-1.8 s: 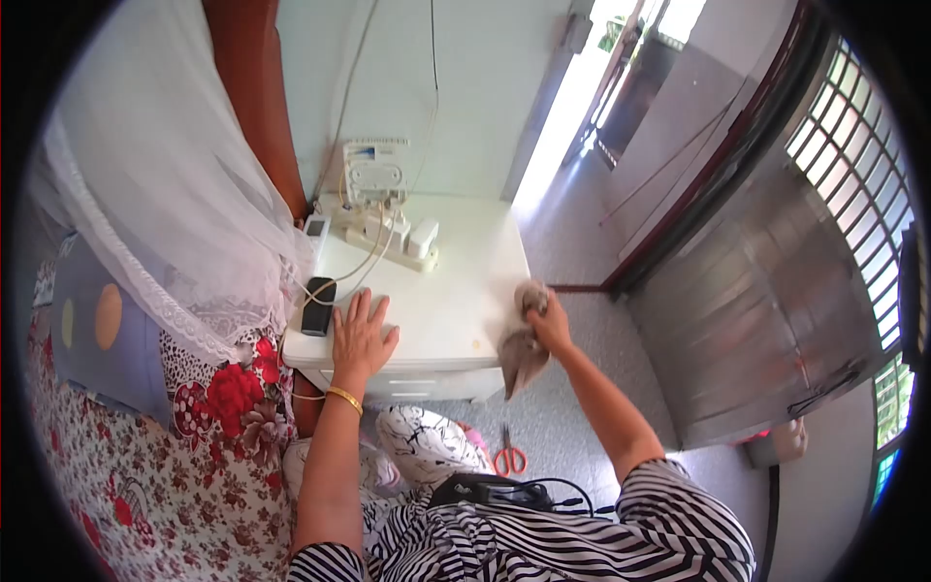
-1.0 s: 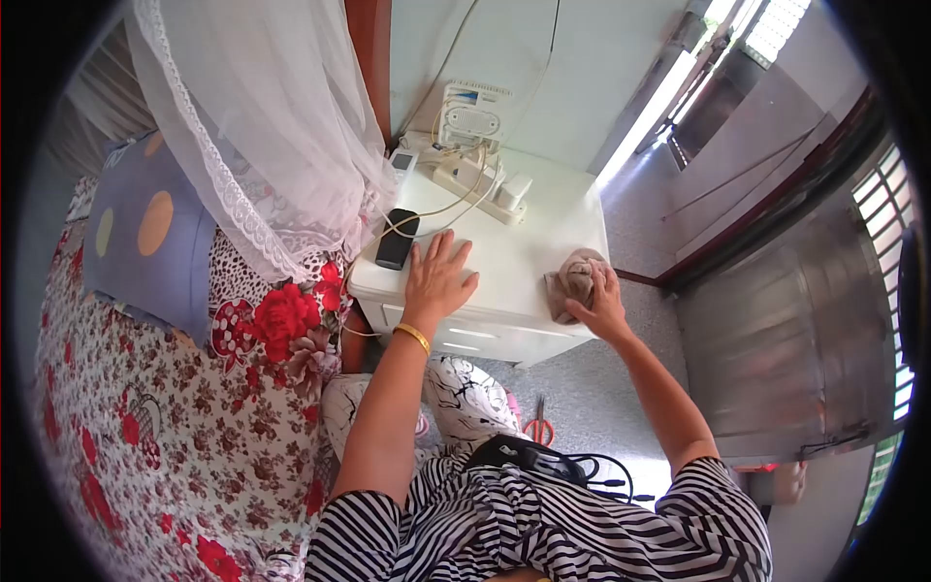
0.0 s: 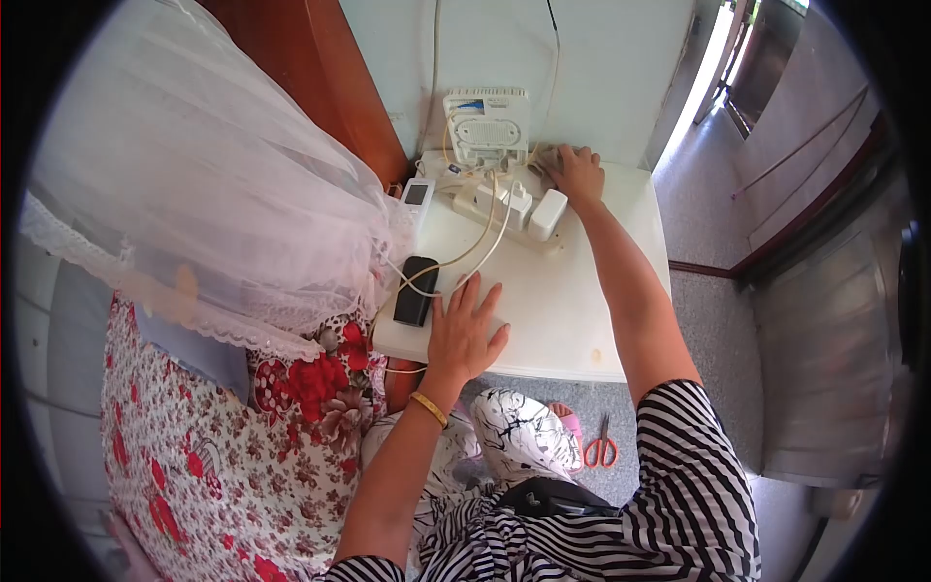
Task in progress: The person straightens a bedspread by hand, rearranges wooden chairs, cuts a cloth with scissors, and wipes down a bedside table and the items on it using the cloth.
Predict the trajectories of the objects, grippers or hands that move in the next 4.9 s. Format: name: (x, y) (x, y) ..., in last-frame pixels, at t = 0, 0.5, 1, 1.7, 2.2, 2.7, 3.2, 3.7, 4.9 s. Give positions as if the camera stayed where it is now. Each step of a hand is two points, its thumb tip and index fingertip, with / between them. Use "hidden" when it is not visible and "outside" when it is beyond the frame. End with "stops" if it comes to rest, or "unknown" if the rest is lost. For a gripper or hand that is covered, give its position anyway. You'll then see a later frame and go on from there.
grey-brown wiping cloth: (550, 160) (612, 252) (555, 329) (600, 348) (577, 323) (520, 315) (598, 226) (568, 172) (627, 182)
left hand: (503, 328)/(496, 286) (502, 328)/(493, 289) (489, 328)/(478, 292) (487, 331)/(477, 296) (480, 325)/(478, 300) (480, 326)/(470, 295) (480, 325)/(476, 305) (479, 328)/(479, 309) (479, 329)/(478, 313)
right hand: (553, 171)/(561, 149) (609, 267)/(620, 239) (551, 346)/(557, 313) (604, 364)/(605, 332) (570, 338)/(571, 303) (521, 341)/(512, 308) (584, 221)/(583, 194) (561, 172)/(569, 151) (617, 160)/(633, 152)

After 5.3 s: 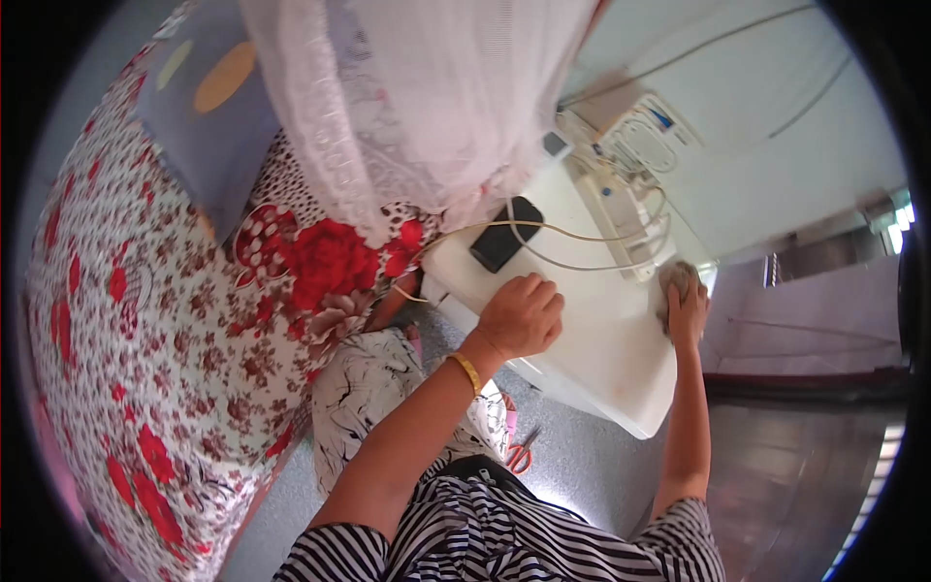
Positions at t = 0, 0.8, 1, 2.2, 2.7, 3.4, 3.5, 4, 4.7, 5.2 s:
grey-brown wiping cloth: (675, 291) (665, 213) (671, 251) (581, 265) (602, 321) (646, 340) (658, 312) (673, 261) (669, 280) (652, 295)
white power strip with chargers: (618, 221) (618, 221) (618, 221) (618, 221) (618, 221) (618, 221) (618, 221) (618, 221) (618, 221) (604, 239)
left hand: (551, 315)/(553, 307) (549, 315)/(560, 301) (549, 314)/(557, 304) (551, 311)/(560, 299) (549, 310)/(558, 304) (549, 308)/(558, 304) (548, 310)/(558, 305) (550, 309)/(557, 307) (550, 309)/(558, 306) (559, 314)/(568, 296)
right hand: (671, 288)/(686, 272) (654, 211)/(664, 198) (663, 245)/(673, 229) (579, 277)/(585, 248) (589, 332)/(603, 306) (637, 341)/(653, 323) (655, 311)/(668, 296) (671, 250)/(681, 241) (671, 269)/(676, 248) (641, 289)/(643, 268)

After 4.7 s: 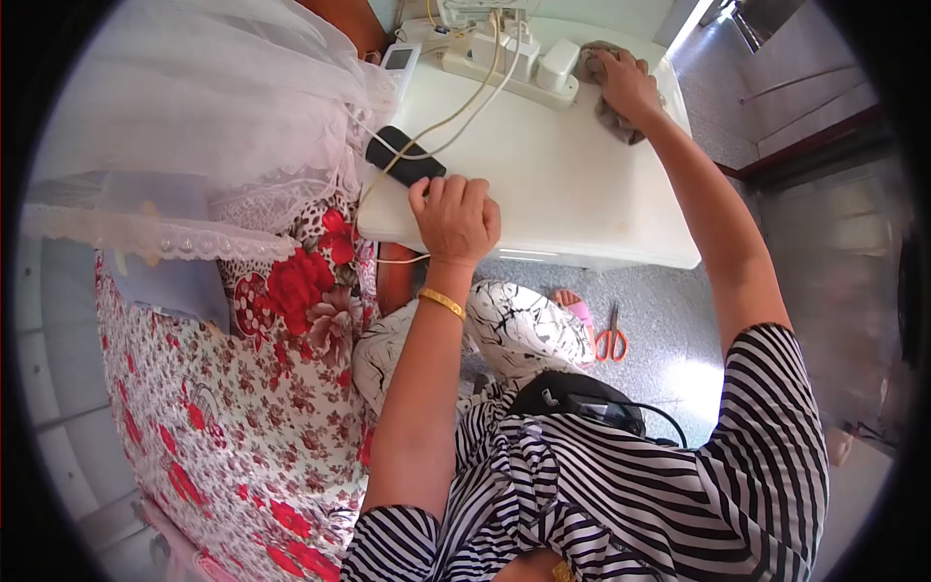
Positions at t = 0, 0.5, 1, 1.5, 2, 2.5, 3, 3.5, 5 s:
grey-brown wiping cloth: (611, 87) (594, 112) (541, 91) (560, 98) (574, 52) (610, 116) (654, 97) (658, 84) (649, 55)
white power strip with chargers: (514, 71) (500, 96) (486, 122) stops
right hand: (604, 76)/(594, 54) (577, 114)/(561, 93) (520, 88)/(505, 65) (550, 106)/(541, 78) (549, 37)/(556, 24) (594, 132)/(599, 104) (644, 83)/(655, 67) (650, 74)/(665, 55) (635, 41)/(656, 35)

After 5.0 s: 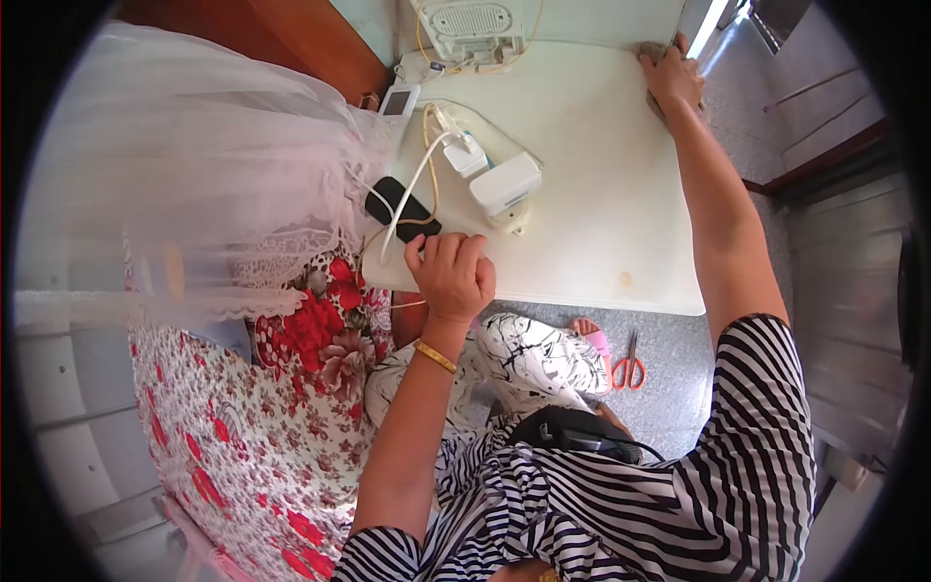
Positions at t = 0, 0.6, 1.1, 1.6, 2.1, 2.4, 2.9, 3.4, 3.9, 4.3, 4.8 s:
grey-brown wiping cloth: (662, 73) (700, 221) (683, 242) (664, 78) (660, 146) (641, 291) (595, 123) (576, 89) (618, 227) (640, 247) (639, 97)
right hand: (645, 58)/(668, 50) (691, 218)/(713, 192) (673, 226)/(691, 201) (647, 60)/(670, 53) (631, 150)/(646, 124) (613, 322)/(624, 287) (559, 106)/(566, 83) (540, 68)/(548, 47) (591, 234)/(598, 194) (617, 251)/(624, 216) (601, 61)/(615, 42)

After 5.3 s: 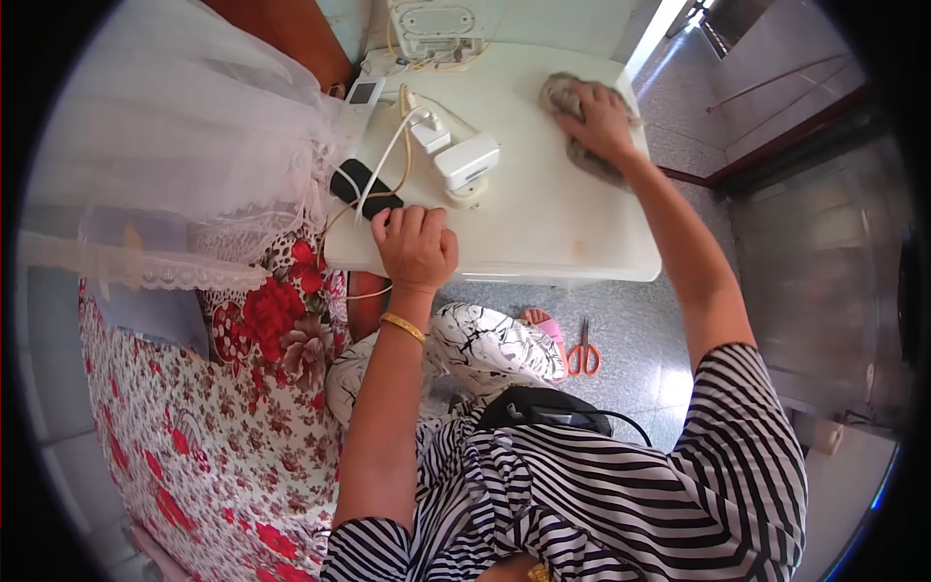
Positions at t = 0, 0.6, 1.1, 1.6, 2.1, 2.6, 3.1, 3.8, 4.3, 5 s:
grey-brown wiping cloth: (582, 119) (640, 248) (627, 121) (631, 102) (649, 174) (653, 252) (573, 267) (347, 266) (394, 269) (390, 265)
left hand: (438, 226)/(441, 216) (436, 224)/(442, 212) (437, 224)/(442, 212) (436, 228)/(442, 214) (438, 224)/(443, 213) (445, 253)/(446, 234) (356, 408)/(342, 392) (364, 397)/(349, 380) stops
right hand: (561, 118)/(571, 84) (634, 262)/(651, 230) (617, 100)/(634, 86) (620, 73)/(627, 75) (642, 137)/(639, 131) (647, 259)/(666, 237) (577, 289)/(550, 280) (355, 294)/(332, 283) (403, 295)/(375, 285) (398, 296)/(364, 276)

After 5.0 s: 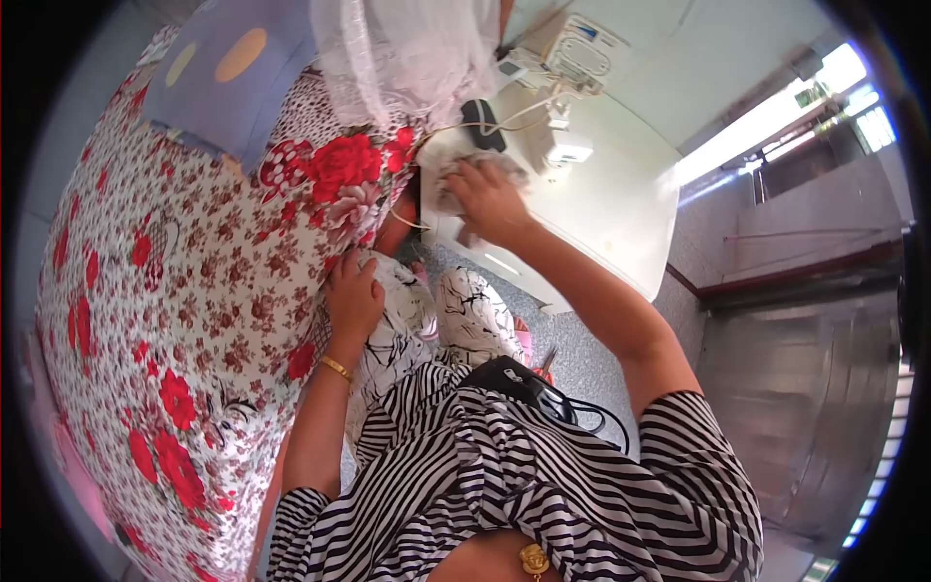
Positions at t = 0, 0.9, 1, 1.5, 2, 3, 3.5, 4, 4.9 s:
grey-brown wiping cloth: (477, 182) (680, 270) (682, 229) (655, 217) (655, 217) (641, 178) (556, 96) (570, 110) (702, 181)
white power strip with chargers: (556, 140) (556, 140) (556, 140) (556, 140) (561, 153) (548, 163) (548, 163) (548, 163) hidden
white remote control: (509, 70) (509, 70) (509, 70) (509, 70) (509, 70) (504, 89) (501, 58) (506, 51) (644, 135)
left hand: (374, 285)/(371, 260) (376, 285)/(372, 261) (376, 284)/(372, 260) (377, 285)/(372, 262) (432, 261)/(439, 243) (490, 108)/(491, 82) (511, 76)/(500, 45) (509, 36)/(519, 49) (641, 101)/(661, 133)
right hand: (465, 210)/(453, 178) (681, 265)/(691, 239) (681, 225)/(695, 201) (529, 187)/(571, 170) (545, 195)/(580, 191) (615, 184)/(631, 162) (531, 101)/(539, 88) (545, 110)/(548, 94) (670, 218)/(695, 181)

